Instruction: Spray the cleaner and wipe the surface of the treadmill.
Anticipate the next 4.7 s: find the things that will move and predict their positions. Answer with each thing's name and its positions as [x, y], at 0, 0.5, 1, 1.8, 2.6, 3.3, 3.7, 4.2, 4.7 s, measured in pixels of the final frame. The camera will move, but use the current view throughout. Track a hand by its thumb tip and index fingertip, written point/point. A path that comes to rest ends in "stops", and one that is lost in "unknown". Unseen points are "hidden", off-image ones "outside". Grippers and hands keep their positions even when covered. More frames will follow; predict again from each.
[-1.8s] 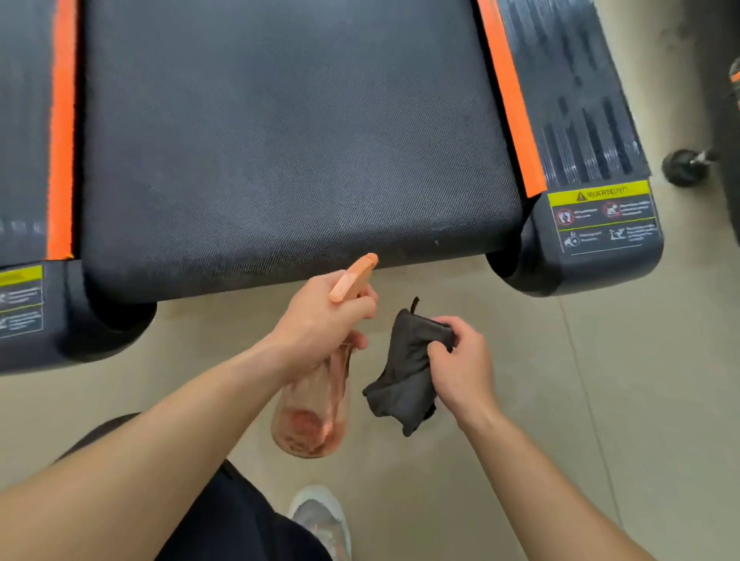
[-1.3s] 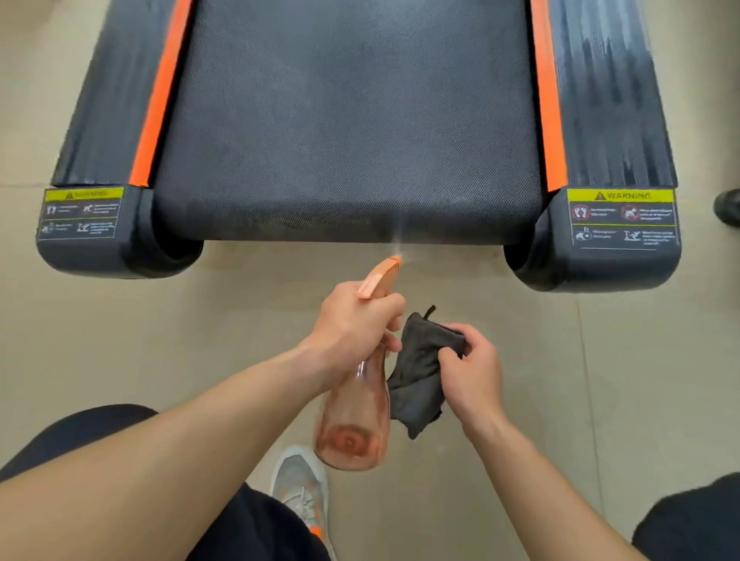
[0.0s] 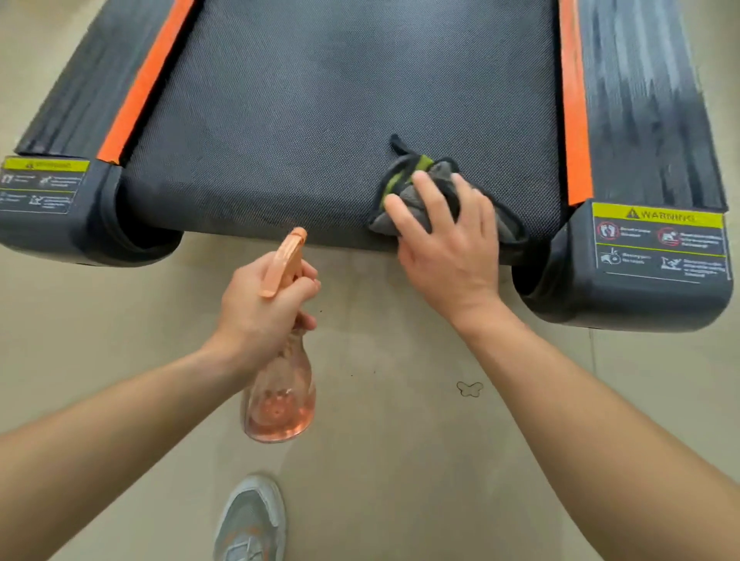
translucent orange spray bottle: [281, 368] [283, 325] [243, 338] [240, 375] [197, 380] [152, 369] [150, 371] [160, 377] [177, 387]
dark gray and green cloth: [442, 206] [379, 208] [445, 208] [431, 209] [391, 210] [379, 230] [278, 215] [255, 207] [362, 232]
left hand: [322, 280]/[329, 260] [312, 242]/[317, 226] [274, 255]/[273, 250] [290, 304]/[285, 310] [233, 295]/[228, 298] [176, 285]/[171, 287] [163, 283]/[165, 285] [169, 290]/[168, 293] [185, 299]/[183, 306]
right hand: [416, 217]/[404, 194] [351, 228]/[335, 208] [420, 213]/[427, 187] [405, 214]/[418, 185] [364, 233]/[359, 202] [367, 256]/[330, 237] [271, 241]/[235, 229] [244, 242]/[214, 231] [347, 259]/[316, 242]

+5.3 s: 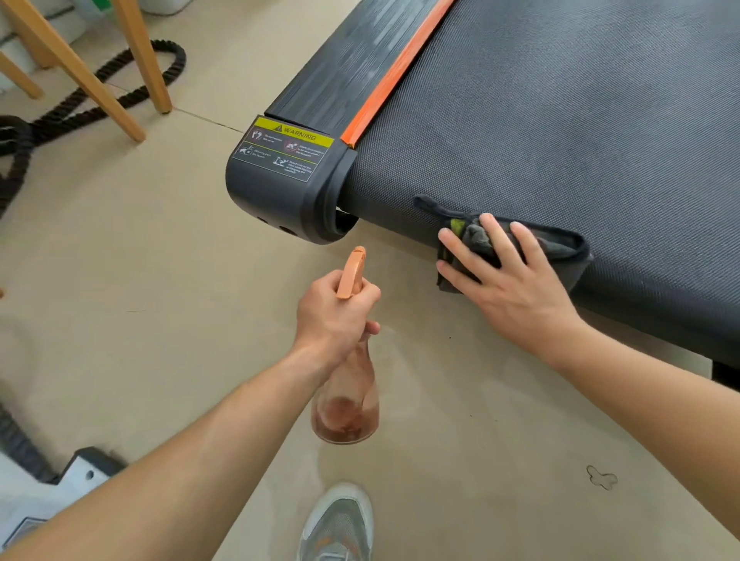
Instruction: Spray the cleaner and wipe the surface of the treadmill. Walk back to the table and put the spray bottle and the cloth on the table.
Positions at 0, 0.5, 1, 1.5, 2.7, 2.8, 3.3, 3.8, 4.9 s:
translucent orange spray bottle: [348, 376] [320, 356] [322, 351] [330, 346] [487, 322] [476, 307] [426, 333] hidden hidden
dark gray and green cloth: [509, 250] [427, 214] [412, 210] [401, 198] [690, 304] [625, 270] [631, 330] hidden hidden
left hand: [370, 290]/[368, 295] [323, 266]/[323, 269] [320, 262]/[318, 266] [333, 256]/[334, 259] [575, 236]/[606, 220] [570, 220]/[586, 202] [545, 152]/[533, 131] unknown
right hand: [479, 272]/[451, 249] [402, 238]/[376, 210] [387, 231]/[371, 201] [373, 217]/[365, 193] [618, 310]/[655, 273] [568, 286]/[587, 245] [652, 273]/[648, 244] unknown

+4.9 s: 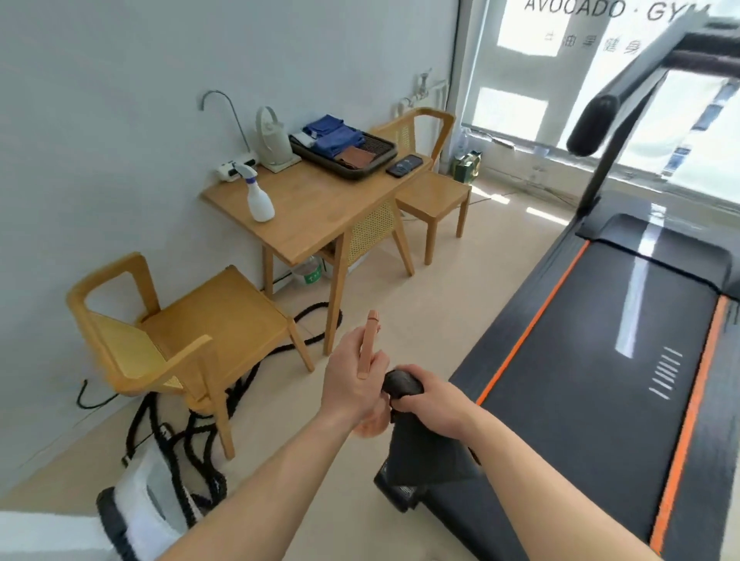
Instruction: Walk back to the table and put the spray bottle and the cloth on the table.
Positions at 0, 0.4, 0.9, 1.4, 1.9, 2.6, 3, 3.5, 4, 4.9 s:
translucent orange spray bottle: [373, 405] [332, 277] [294, 197] [300, 194] [297, 186] stops
dark gray and green cloth: [422, 437] [373, 311] [333, 230] [348, 194] [351, 158] [343, 156] [336, 149] [336, 144] [337, 149] [338, 158]
left hand: [385, 349]/[383, 328] [342, 227]/[334, 245] [302, 175]/[295, 189] [304, 178]/[297, 195] [312, 204]/[294, 216] [339, 149]/[340, 158] [341, 138]/[334, 145] [339, 138]/[332, 138] [324, 147]/[325, 143] [332, 148]/[333, 151]
right hand: [394, 402]/[390, 369] [360, 278]/[366, 276] [337, 209]/[338, 212] [354, 179]/[348, 186] [357, 140]/[344, 151] [339, 137]/[334, 152] [342, 143]/[337, 134] [330, 128]/[330, 138] [348, 137]/[344, 140] [350, 141]/[352, 149]

